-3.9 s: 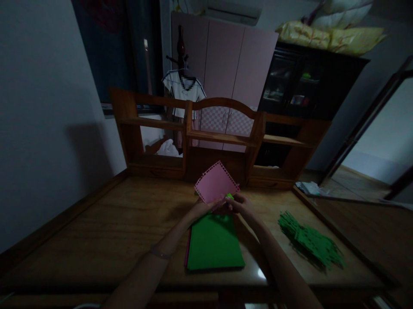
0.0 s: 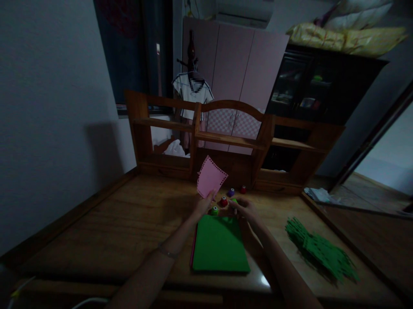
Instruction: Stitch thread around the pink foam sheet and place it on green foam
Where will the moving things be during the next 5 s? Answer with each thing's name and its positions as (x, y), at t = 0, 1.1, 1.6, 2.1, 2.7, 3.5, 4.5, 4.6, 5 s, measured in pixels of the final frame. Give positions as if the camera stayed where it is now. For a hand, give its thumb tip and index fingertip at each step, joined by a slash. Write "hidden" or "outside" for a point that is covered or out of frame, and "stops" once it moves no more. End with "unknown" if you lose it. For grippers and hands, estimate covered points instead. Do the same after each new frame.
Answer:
pink perforated foam sheet: (210, 178) hidden (216, 179) (219, 180) (220, 182) (214, 184) (218, 181) (218, 180) (225, 180)
right hand: (232, 202)/(231, 204) (233, 201)/(233, 205) (232, 203)/(232, 205) (232, 203)/(233, 204) (232, 202)/(233, 205) (232, 202)/(233, 204) (240, 196)/(234, 194) stops

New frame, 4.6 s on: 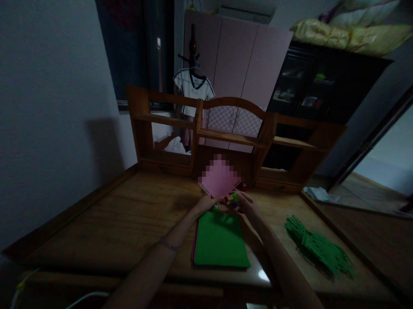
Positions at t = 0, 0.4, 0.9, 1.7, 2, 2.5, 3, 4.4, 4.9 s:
pink perforated foam sheet: (219, 178) (226, 178) (229, 178) (232, 176) (233, 176) (233, 176) (232, 175) (235, 183) (227, 180)
left hand: (223, 198)/(222, 194) (226, 198)/(226, 195) (221, 194)/(221, 191) (223, 194)/(222, 193) (222, 194)/(222, 193) (221, 193)/(222, 193) (221, 194)/(222, 193) (220, 190)/(224, 192) (225, 195)/(226, 195)

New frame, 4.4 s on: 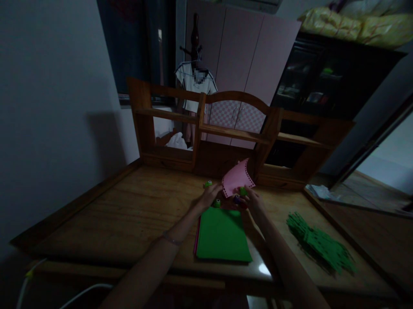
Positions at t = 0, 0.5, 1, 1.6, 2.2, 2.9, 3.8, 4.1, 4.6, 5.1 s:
pink perforated foam sheet: (237, 179) (230, 176) (230, 173) (228, 174) (220, 170) (214, 170) stops
left hand: (222, 186)/(227, 188) (227, 190)/(228, 190) (228, 190)/(228, 188) (227, 189)/(227, 184) (221, 184)/(220, 184) stops

